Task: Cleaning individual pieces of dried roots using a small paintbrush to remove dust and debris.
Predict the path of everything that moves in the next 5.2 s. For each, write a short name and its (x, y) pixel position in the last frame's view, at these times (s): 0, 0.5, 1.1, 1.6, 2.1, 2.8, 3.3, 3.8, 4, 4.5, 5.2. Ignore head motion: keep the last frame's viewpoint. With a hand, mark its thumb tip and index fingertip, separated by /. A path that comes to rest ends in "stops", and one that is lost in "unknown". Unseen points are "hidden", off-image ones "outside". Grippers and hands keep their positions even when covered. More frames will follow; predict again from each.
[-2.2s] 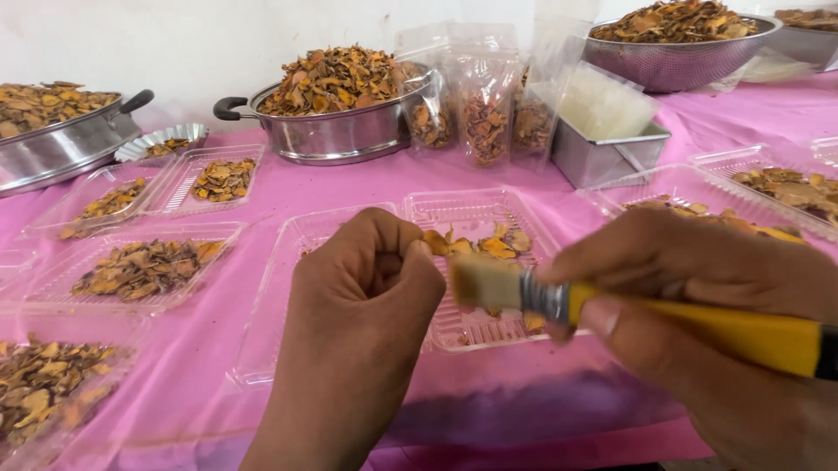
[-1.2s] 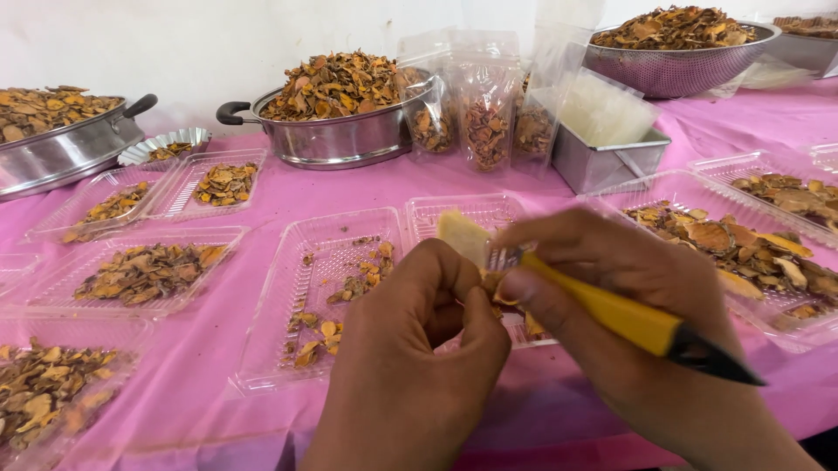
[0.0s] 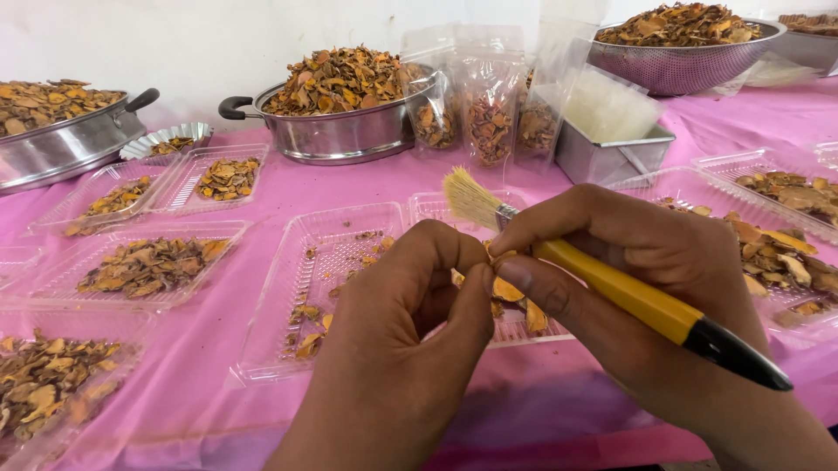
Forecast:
yellow-handled paintbrush: (589, 271) (562, 249) (550, 276) (554, 277) (557, 276) (543, 209) (552, 215) (559, 262) (557, 266) (613, 277) (551, 270)
thin orange dried root slice: hidden hidden hidden hidden (382, 245) (376, 225) (456, 220) (456, 245) (455, 245) (430, 241) (445, 259)
left hand: (487, 278)/(488, 294) (391, 305)/(377, 225) (404, 321)/(441, 302) (377, 310)/(393, 323) (371, 257)/(328, 292) (376, 240)/(348, 291) (435, 236)/(437, 254) (458, 268)/(443, 266) (453, 267)/(450, 268) (430, 261)/(385, 293) (443, 269)/(427, 307)
right hand: (509, 264)/(501, 252) (522, 253)/(494, 244) (512, 278)/(480, 285) (511, 281)/(485, 289) (511, 280)/(486, 286) (484, 218)/(449, 203) (466, 224)/(461, 214) (486, 259)/(475, 253) (483, 260)/(473, 252) (590, 251)/(560, 217) (469, 265)/(463, 256)

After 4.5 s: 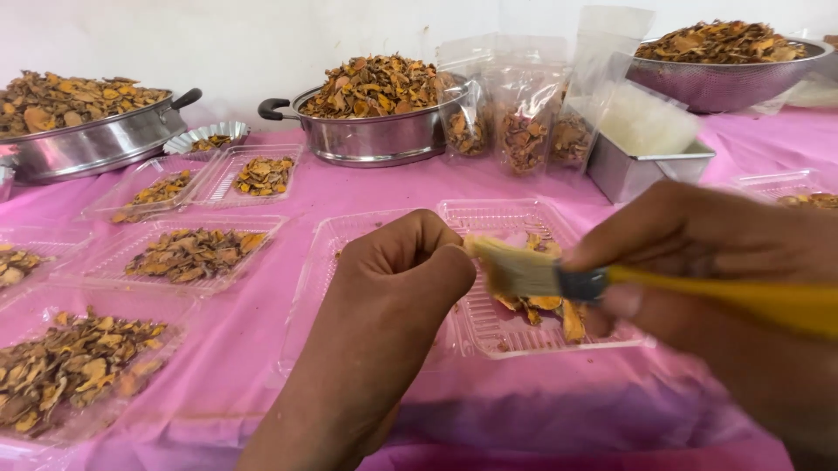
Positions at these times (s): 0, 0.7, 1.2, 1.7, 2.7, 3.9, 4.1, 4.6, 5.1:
yellow-handled paintbrush: (655, 288) (592, 277) (595, 276) (645, 278) (656, 284) (689, 233) (612, 257) (638, 248) (689, 264)
thin orange dried root slice: (469, 245) (485, 262) (478, 257) (447, 249) hidden hidden hidden hidden hidden
brown dried root slice: hidden hidden hidden hidden (410, 247) (495, 225) (511, 236) (528, 228) (493, 220)
left hand: (467, 265)/(424, 293) (482, 272)/(466, 308) (471, 267)/(460, 297) (444, 262)/(430, 297) (375, 265)/(378, 259) (492, 227)/(490, 241) (499, 239)/(505, 251) (518, 241)/(530, 259) (486, 234)/(483, 269)
right hand: (632, 260)/(601, 226) (508, 269)/(503, 261) (524, 233)/(513, 231) (536, 238)/(524, 234) (581, 253)/(571, 268) (552, 271)/(537, 240) (529, 253)/(526, 224) (538, 226)/(535, 241) (669, 235)/(641, 232)

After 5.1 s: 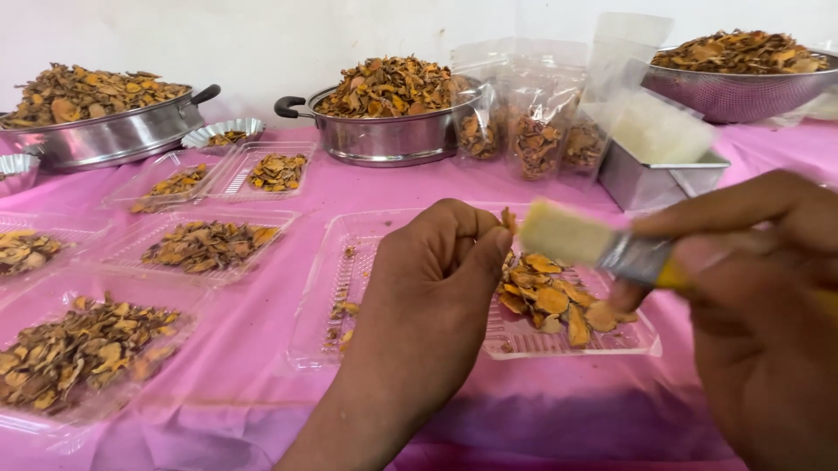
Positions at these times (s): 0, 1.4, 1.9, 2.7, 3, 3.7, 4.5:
yellow-handled paintbrush: (707, 271) hidden hidden (581, 217) (599, 226) (604, 242) (686, 303)
orange dried root slice: hidden hidden hidden (481, 230) (513, 240) (523, 264) (475, 230)
left hand: (500, 235)/(496, 270) (408, 303)/(409, 314) (419, 294)/(412, 320) (494, 233)/(440, 281) (522, 244)/(479, 293) (518, 268)/(510, 298) (473, 251)/(468, 274)

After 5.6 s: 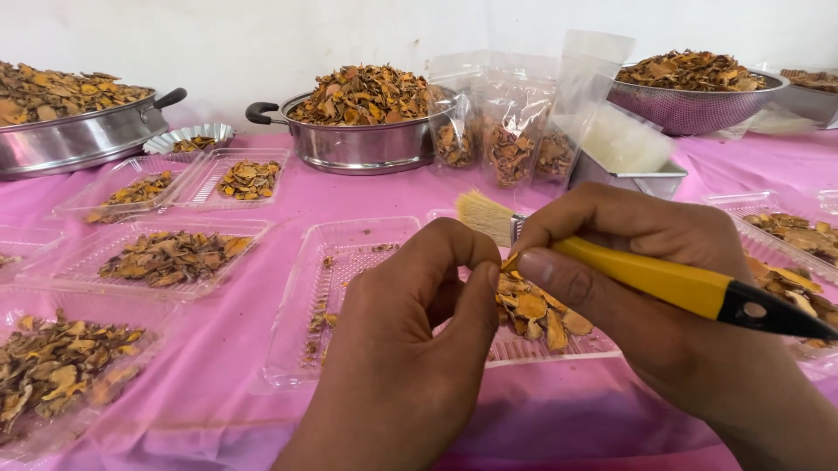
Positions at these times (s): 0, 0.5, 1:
yellow-handled paintbrush: (622, 267) (672, 275) (674, 257)
orange dried root slice: (509, 263) (467, 240) (475, 222)
left hand: (492, 272)/(501, 292) (474, 257)/(455, 282) (469, 254)/(459, 279)
right hand: (528, 256)/(518, 264) (628, 193)/(641, 136) (546, 225)/(518, 218)

